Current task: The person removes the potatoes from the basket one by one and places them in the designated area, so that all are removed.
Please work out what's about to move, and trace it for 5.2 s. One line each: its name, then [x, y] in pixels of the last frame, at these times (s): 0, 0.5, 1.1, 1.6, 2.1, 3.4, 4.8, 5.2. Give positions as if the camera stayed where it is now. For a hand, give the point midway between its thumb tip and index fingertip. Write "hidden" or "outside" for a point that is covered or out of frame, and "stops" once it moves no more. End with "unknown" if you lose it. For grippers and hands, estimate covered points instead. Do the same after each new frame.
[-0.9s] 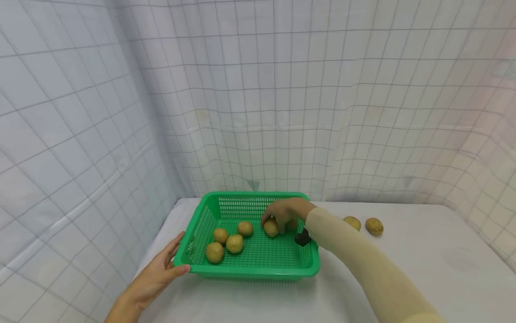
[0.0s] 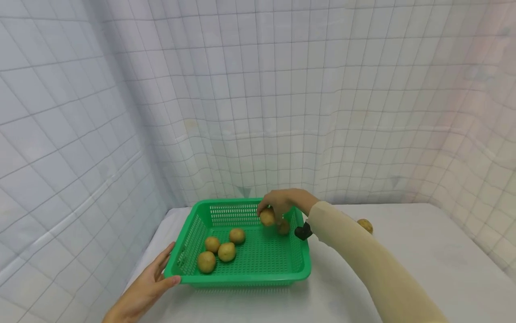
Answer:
yellow-brown potato: [268, 217] [273, 214] [281, 212] [289, 209] [298, 208] [325, 206] [374, 214] [385, 223]
right hand: [261, 219] [262, 217] [271, 214] [280, 212] [289, 211] [315, 208] [365, 218] [378, 226]

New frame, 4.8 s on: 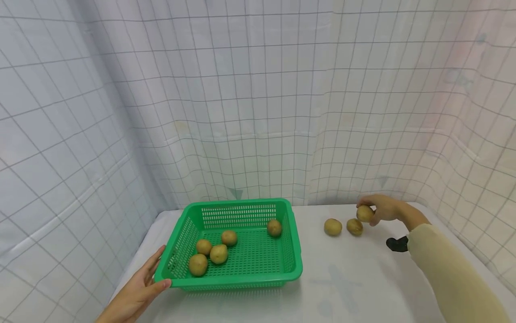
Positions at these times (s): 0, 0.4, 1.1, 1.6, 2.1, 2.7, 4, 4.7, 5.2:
yellow-brown potato: [364, 214] [375, 222] stops
right hand: [355, 217] [368, 225] [370, 227] [366, 225] [366, 222] [362, 215] [327, 208] [313, 209] [302, 209]

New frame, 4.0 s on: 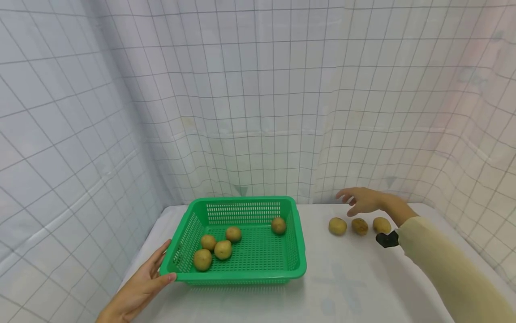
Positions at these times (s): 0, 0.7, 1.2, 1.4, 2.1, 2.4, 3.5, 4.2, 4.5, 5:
right hand: [332, 207] [318, 208] [307, 207] [302, 207] [286, 206] [279, 206] [259, 217] [265, 221] [271, 224] [271, 226]

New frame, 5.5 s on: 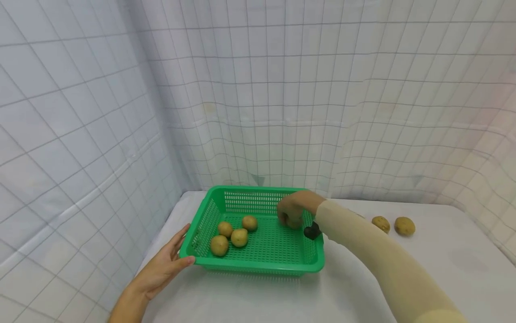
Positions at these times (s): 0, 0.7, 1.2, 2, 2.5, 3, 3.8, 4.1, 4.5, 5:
brown oval potato: [293, 221] [284, 223] [282, 214] [295, 203] [301, 203] [313, 205] [336, 209] [345, 210] [360, 209] [382, 211]
right hand: [282, 224] [275, 224] [271, 216] [283, 202] [288, 201] [300, 202] [323, 206] [331, 206] [347, 207] [368, 209]

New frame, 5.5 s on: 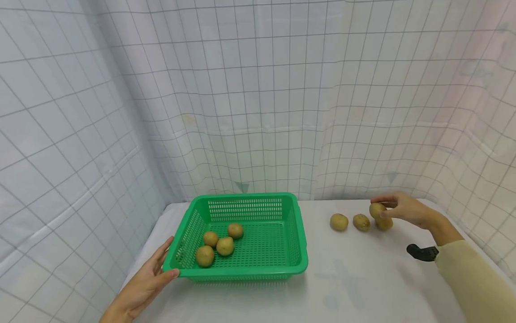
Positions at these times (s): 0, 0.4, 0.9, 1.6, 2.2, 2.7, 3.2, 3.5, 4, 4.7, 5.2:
brown oval potato: [378, 211] [395, 214] [404, 220] [407, 223] stops
right hand: [367, 209] [383, 211] [391, 219] [394, 222] [393, 213] [391, 207] [380, 207] [373, 207] [357, 208] [342, 209] [329, 211]

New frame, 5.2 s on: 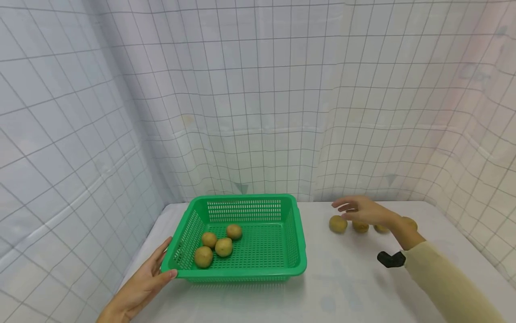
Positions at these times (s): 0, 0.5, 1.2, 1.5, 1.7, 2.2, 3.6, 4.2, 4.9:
right hand: [328, 212] [321, 212] [310, 210] [305, 210] [299, 210] [285, 208] [235, 209] [225, 223] [225, 232]

